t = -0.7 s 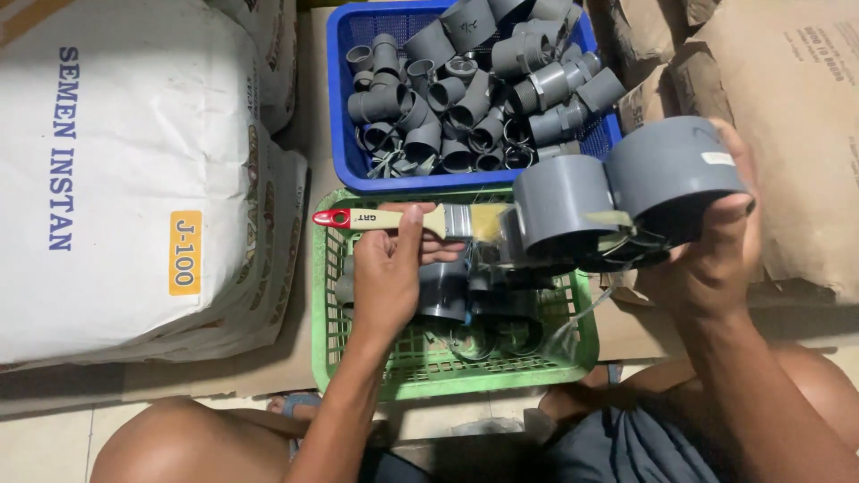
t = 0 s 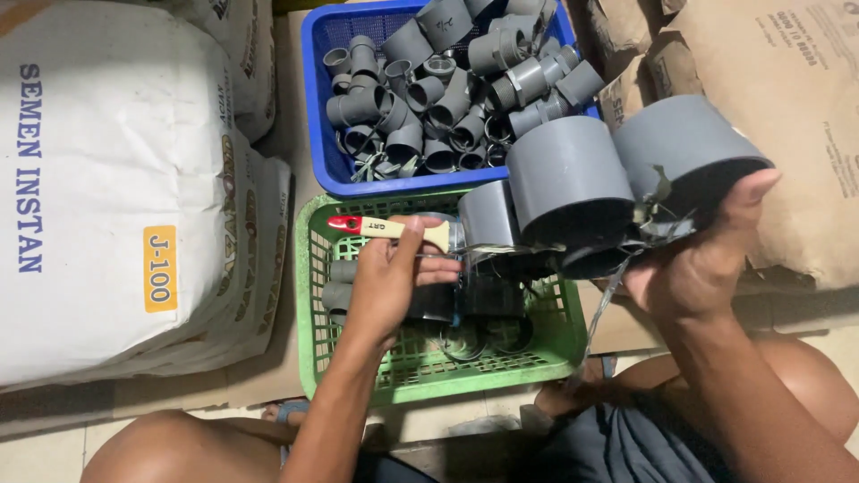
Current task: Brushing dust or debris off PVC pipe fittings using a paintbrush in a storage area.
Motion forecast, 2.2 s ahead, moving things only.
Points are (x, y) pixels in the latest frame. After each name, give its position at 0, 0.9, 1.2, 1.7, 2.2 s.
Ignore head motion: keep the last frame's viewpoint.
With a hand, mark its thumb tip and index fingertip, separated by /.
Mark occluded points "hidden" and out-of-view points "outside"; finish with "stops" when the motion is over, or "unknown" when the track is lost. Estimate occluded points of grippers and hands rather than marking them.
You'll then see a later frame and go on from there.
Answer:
paintbrush with red-tipped cream handle: (421, 233) (358, 223) (341, 219) (337, 217) (406, 242)
tied bundle of gray PVC fittings: (611, 195) (546, 198) (537, 212) (530, 219) (491, 262)
left hand: (418, 218)/(442, 223) (358, 206)/(395, 220) (330, 203)/(372, 216) (315, 202)/(360, 208) (477, 271)/(462, 198)
right hand: (774, 177)/(667, 117) (628, 205)/(627, 140) (610, 224)/(608, 150) (601, 233)/(591, 154) (505, 299)/(517, 191)

